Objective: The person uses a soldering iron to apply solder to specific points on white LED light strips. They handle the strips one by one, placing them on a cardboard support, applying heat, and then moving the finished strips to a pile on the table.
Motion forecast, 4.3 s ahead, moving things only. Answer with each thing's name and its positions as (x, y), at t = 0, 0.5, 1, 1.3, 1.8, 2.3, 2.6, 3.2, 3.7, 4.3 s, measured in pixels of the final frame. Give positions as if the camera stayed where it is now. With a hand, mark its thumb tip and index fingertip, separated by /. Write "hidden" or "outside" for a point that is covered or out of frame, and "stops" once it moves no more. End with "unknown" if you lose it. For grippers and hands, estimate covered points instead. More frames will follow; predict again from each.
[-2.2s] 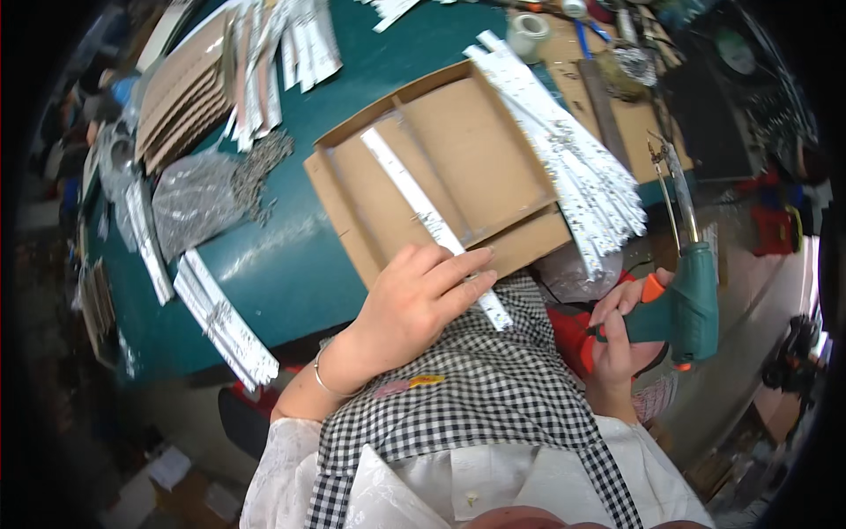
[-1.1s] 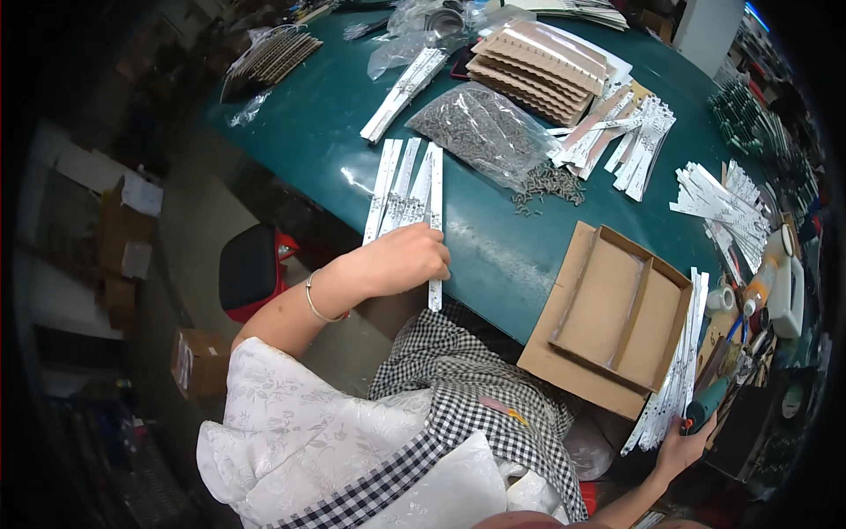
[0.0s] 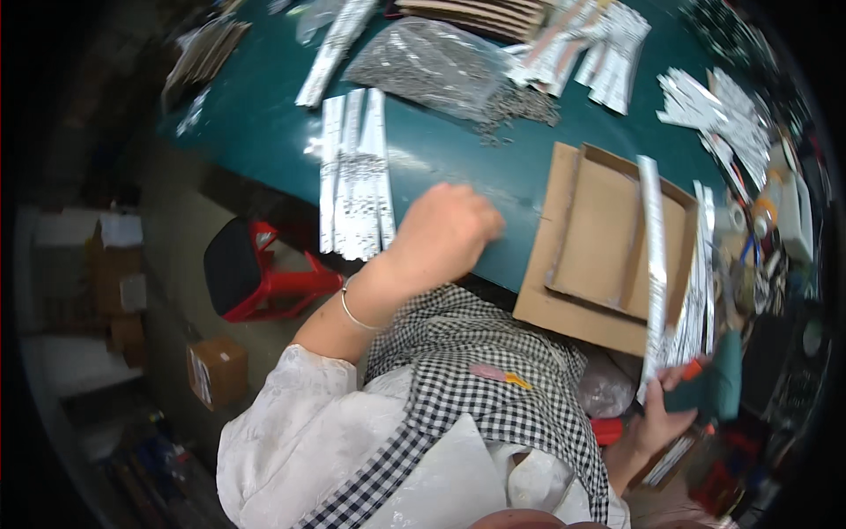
green soldering gun: (723, 360) (678, 334) (685, 312) (661, 300) (652, 288) (648, 303) stops
white LED strip: (657, 275) (611, 269) (611, 269) (611, 269) (611, 269) (611, 269) (611, 269) (611, 269) (605, 274) (615, 273)
small electronic component: hidden hidden (626, 307) (623, 313) (615, 312) (601, 258) (602, 259) stops
left hand: (483, 234)/(493, 229) (503, 136)/(497, 130) (623, 306)/(625, 295) (626, 315)/(624, 308) (607, 318)/(617, 305) (588, 255)/(598, 252) (590, 256)/(599, 253) stops
right hand: (649, 381)/(696, 356) (622, 357)/(660, 337) (632, 341)/(657, 314) (614, 333)/(645, 304) (606, 325)/(638, 295) (608, 333)/(633, 305) (606, 338)/(634, 309) (609, 338)/(629, 310) (592, 340)/(623, 316) (604, 333)/(652, 307)

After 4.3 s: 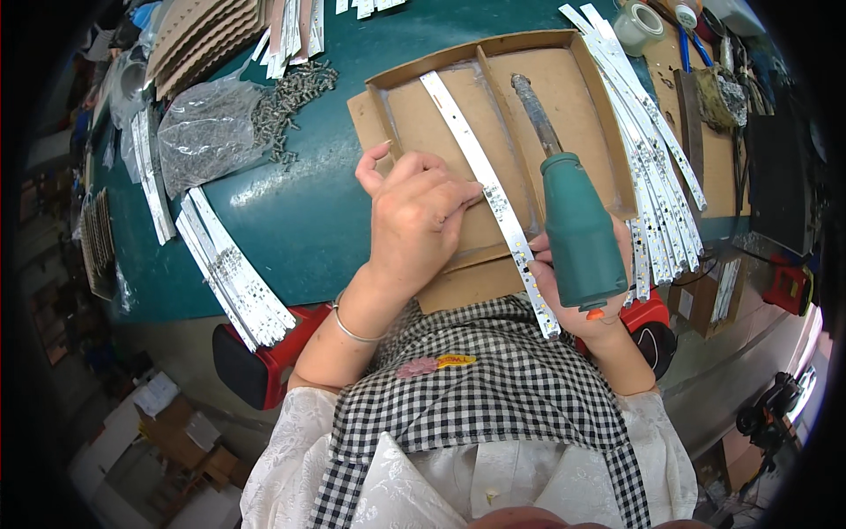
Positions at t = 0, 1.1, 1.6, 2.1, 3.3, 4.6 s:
green soldering gun: (572, 205) (653, 240) (650, 253) (649, 249) (678, 248) (741, 270)
left hand: (461, 192)/(472, 192) (470, 195)/(481, 193) (473, 195)/(474, 196) (472, 195)/(473, 196) (471, 193)/(476, 190) (528, 277)/(533, 293)
right hand: (532, 269)/(576, 208) (593, 306)/(617, 239) (616, 329)/(628, 265) (614, 324)/(629, 264) (628, 321)/(650, 252) (688, 265)/(723, 262)

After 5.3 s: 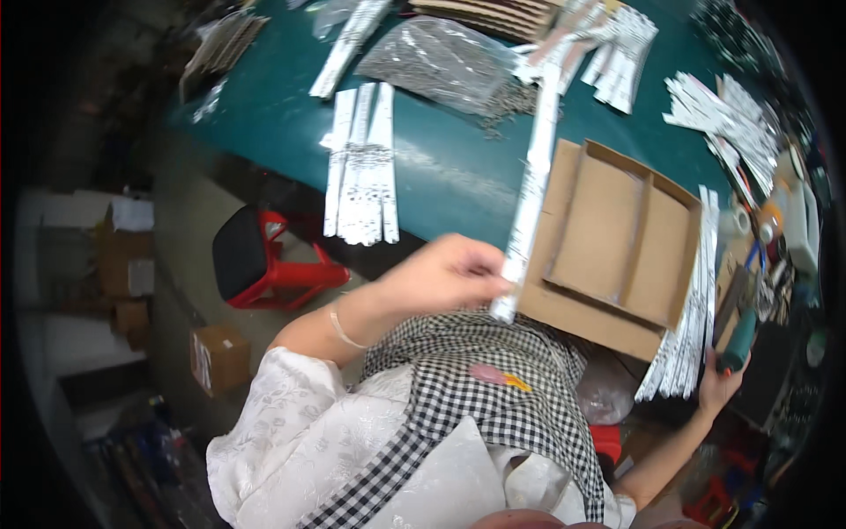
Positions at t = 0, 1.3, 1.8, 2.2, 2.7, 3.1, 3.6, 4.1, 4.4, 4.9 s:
green soldering gun: (742, 333) (683, 361) (673, 332) (675, 319) (682, 320) (689, 298) (659, 284) (668, 281) (653, 287) (650, 285)
white LED strip: (534, 185) (381, 152) (381, 152) (381, 152) hidden hidden hidden hidden hidden hidden
left hand: (506, 286)/(509, 290) (497, 140)/(491, 131) (504, 140)/(494, 134) (504, 152)/(499, 145) (518, 159)/(516, 150) (598, 300)/(600, 287) (607, 326)/(606, 305) (608, 317)/(618, 304) (596, 318)/(609, 310) (596, 308)/(606, 301)
right hand: (714, 347)/(735, 342) (621, 357)/(659, 344) (623, 342)/(641, 336) (627, 336)/(655, 324) (632, 337)/(662, 324) (632, 323)/(650, 308) (606, 320)/(631, 295) (619, 311)/(636, 300) (606, 318)/(623, 304) (608, 313)/(628, 300)

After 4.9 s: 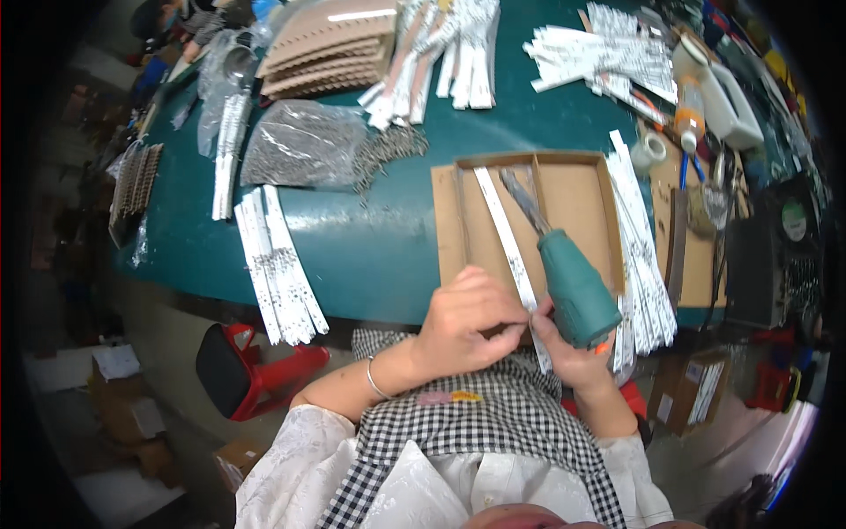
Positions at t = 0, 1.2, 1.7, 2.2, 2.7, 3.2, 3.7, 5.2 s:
green soldering gun: (568, 271) (586, 285) (578, 298) (623, 310) (616, 314) (618, 313) (642, 306) (678, 330)
white LED strip: (516, 264) (516, 264) (515, 269) (518, 267) (518, 267) (518, 267) (518, 267) (239, 264)
small electronic component: (530, 319) (506, 260) (507, 262) (508, 261) (509, 260) (508, 259) (509, 260) hidden
left hand: (517, 321)/(521, 313) (490, 266)/(499, 260) (492, 266)/(501, 260) (497, 267)/(499, 260) (497, 265)/(497, 263) (497, 265)/(498, 263) (498, 264)/(500, 262) (260, 313)/(272, 321)
right hand: (535, 317)/(550, 296) (548, 331)/(562, 295) (531, 341)/(547, 314) (592, 360)/(609, 309) (593, 366)/(603, 328) (592, 367)/(606, 325) (617, 362)/(631, 311) (636, 346)/(647, 345)

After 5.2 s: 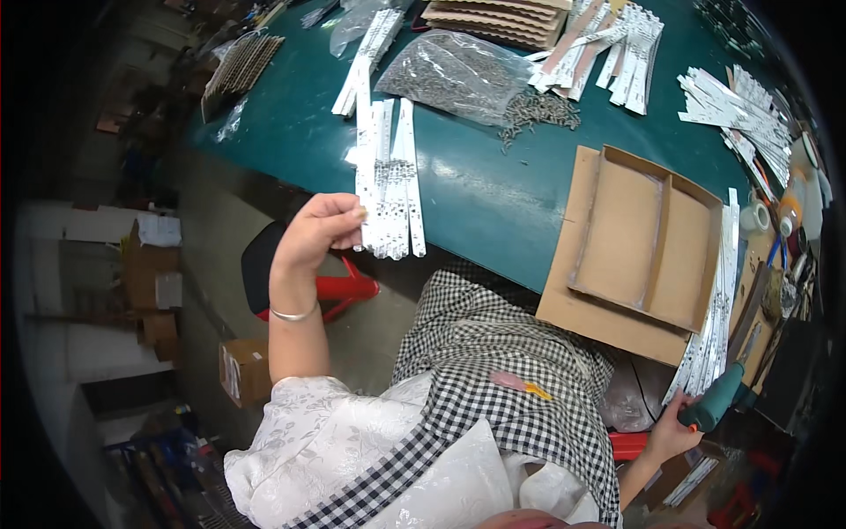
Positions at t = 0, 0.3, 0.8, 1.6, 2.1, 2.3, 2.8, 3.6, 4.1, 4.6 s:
green soldering gun: (720, 394) (746, 428) (745, 402) (706, 347) (704, 358) (712, 346) (713, 305) (699, 307) (707, 306) (697, 329)
white LED strip: (365, 152) (345, 161) (352, 181) (361, 165) hidden hidden hidden hidden hidden hidden
white LED strip: hidden (717, 302) (694, 288) (641, 271) stops
small electronic component: hidden hidden hidden hidden hidden hidden (633, 300) (640, 321) (641, 297) (634, 261)
left hand: (364, 210)/(372, 223) (337, 213)/(337, 226) (347, 222)/(352, 231) (460, 175)/(453, 169) (517, 165)/(513, 156) (532, 168)/(527, 163) (627, 302)/(641, 273) (632, 319)/(662, 300) (629, 293)/(638, 288) (623, 260)/(628, 256)
right hand: (681, 394)/(690, 397) (697, 407)/(728, 405) (681, 397)/(722, 386) (637, 357)/(684, 338) (645, 360)/(688, 344) (650, 356)/(694, 336) (654, 330)/(671, 314) (640, 325)/(651, 318) (654, 323)/(665, 313) (649, 343)/(665, 329)

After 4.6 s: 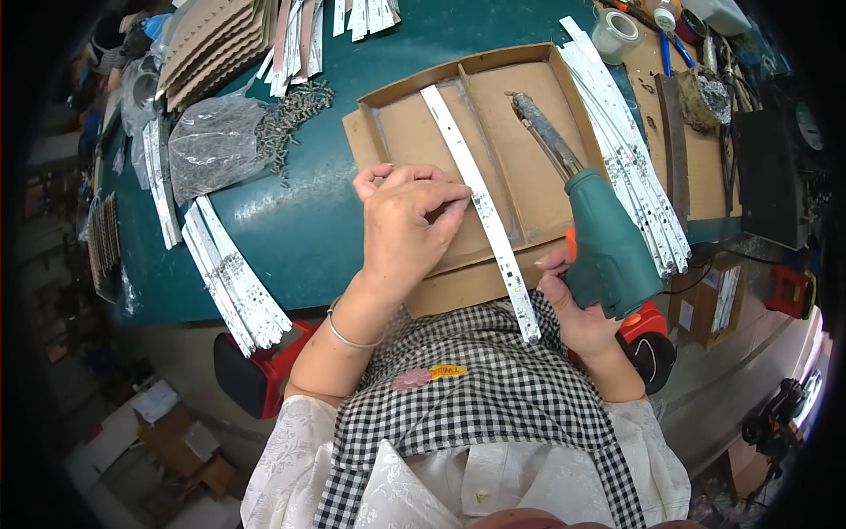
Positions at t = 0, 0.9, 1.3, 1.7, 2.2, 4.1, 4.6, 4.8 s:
green soldering gun: (601, 222) (600, 232) (624, 252) (619, 253) (621, 260) (737, 198) (771, 271) (703, 253)
white LED strip: (485, 209) (485, 209) (485, 209) (485, 209) (485, 209) (202, 294) stops
white LED strip: hidden hidden hidden hidden hidden hidden (598, 128) (536, 158)
left hand: (459, 201)/(462, 195) (459, 201)/(462, 199) (458, 203)/(462, 201) (459, 202)/(461, 201) (459, 204)/(461, 202) (231, 325)/(240, 334) (235, 307)/(237, 315) (267, 239)/(259, 239)
right hand: (544, 276)/(556, 247) (543, 295)/(554, 255) (598, 327)/(607, 266) (596, 325)/(602, 272) (597, 328)/(608, 268) (698, 219)/(714, 201) (689, 268)/(721, 244) (621, 263)/(659, 235)

